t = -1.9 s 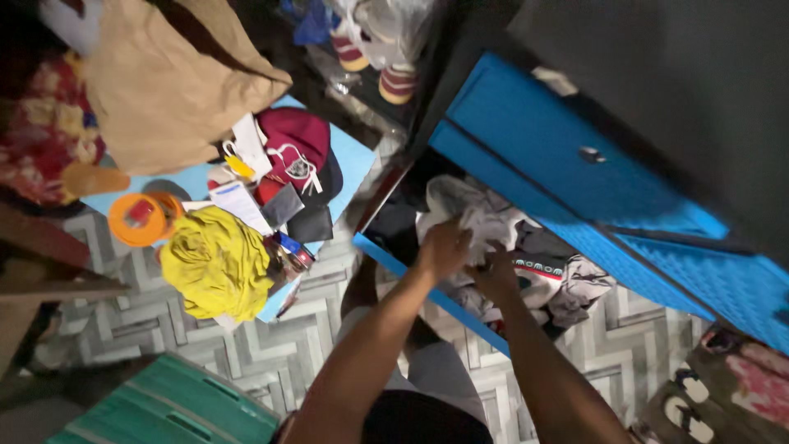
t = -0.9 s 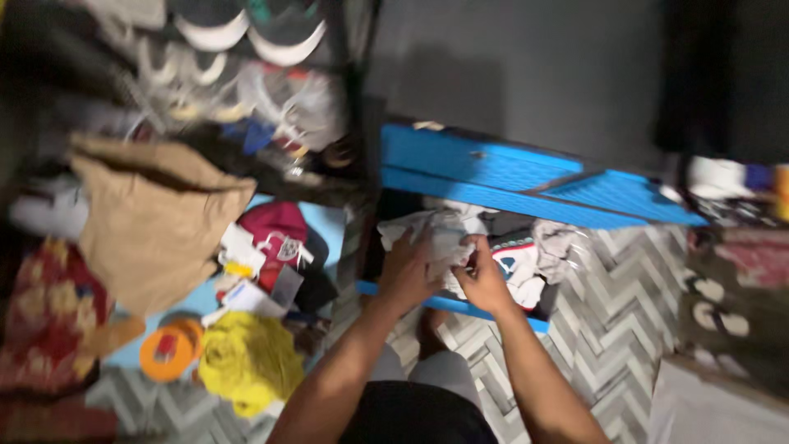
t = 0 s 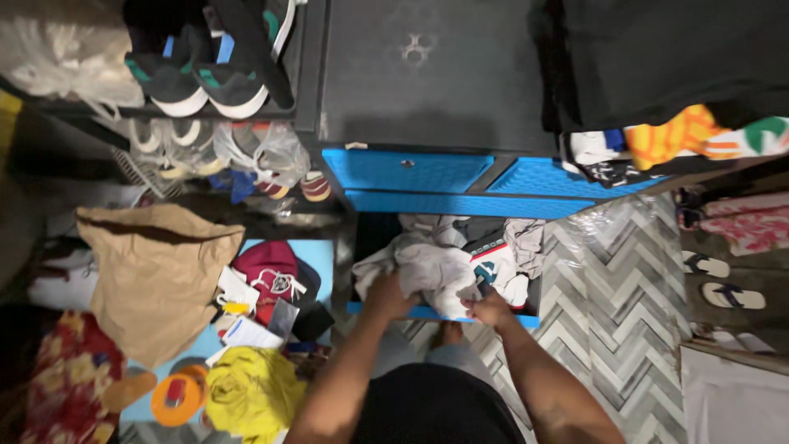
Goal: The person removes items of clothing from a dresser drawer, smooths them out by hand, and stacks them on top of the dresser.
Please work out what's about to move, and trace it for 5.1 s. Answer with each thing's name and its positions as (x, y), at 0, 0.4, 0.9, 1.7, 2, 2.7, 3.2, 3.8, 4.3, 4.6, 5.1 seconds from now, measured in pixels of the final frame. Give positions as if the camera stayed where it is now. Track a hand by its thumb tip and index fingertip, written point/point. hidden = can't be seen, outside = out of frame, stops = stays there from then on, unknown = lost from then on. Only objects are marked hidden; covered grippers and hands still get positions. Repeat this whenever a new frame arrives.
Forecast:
light gray sweatpants: (432, 274) (435, 269) (488, 265) (518, 356) (596, 347) (510, 385) (620, 405) (767, 328) hidden (734, 275) (566, 259)
left hand: (416, 299)/(402, 274) (448, 305)/(435, 280) (481, 292)/(503, 258) (482, 369)/(519, 322) outside/(589, 402) (687, 375)/(657, 309) (566, 394)/(622, 368) outside unknown
right hand: (462, 306)/(477, 283) (454, 295)/(459, 292) (514, 307)/(503, 299) (618, 379)/(592, 375) (648, 311)/(618, 304) (562, 368)/(583, 267) (696, 327)/(679, 268) outside unknown

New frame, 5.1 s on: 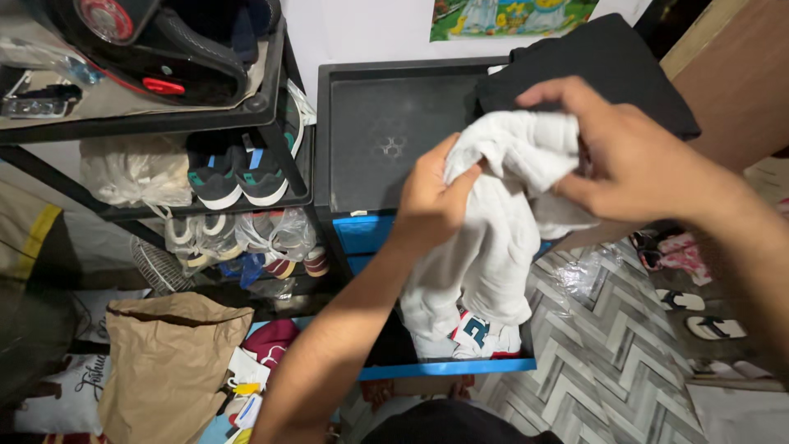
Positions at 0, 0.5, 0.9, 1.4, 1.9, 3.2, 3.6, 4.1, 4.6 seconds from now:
light gray sweatpants: (493, 222) (592, 175) (583, 239) (549, 365) (497, 287) (472, 378) (474, 381) (473, 381) (457, 388)
left hand: (479, 169)/(491, 153) (476, 297)/(475, 280) (509, 340)/(506, 329) (496, 322)/(500, 312) (475, 261)/(485, 254) (451, 373)/(452, 372) (438, 389)/(441, 387) (469, 334)/(477, 329) (463, 398)/(470, 382)
right hand: (568, 197)/(543, 123) (635, 115)/(606, 51) (614, 145)/(591, 75) (508, 294)/(482, 265) (483, 302)/(477, 278) (537, 339)/(537, 365) (538, 333)/(525, 360) (541, 306)/(525, 345) (548, 339)/(529, 335)

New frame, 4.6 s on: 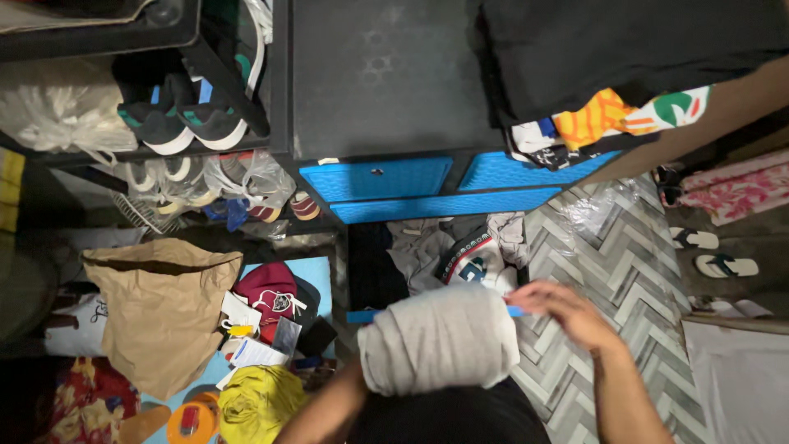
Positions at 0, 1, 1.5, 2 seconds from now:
light gray sweatpants: (438, 339) (470, 300) outside outside
left hand: (442, 350)/(452, 333) (459, 336)/(437, 298) outside outside
right hand: (532, 302)/(513, 294) (501, 322)/(518, 273) (758, 46)/outside outside

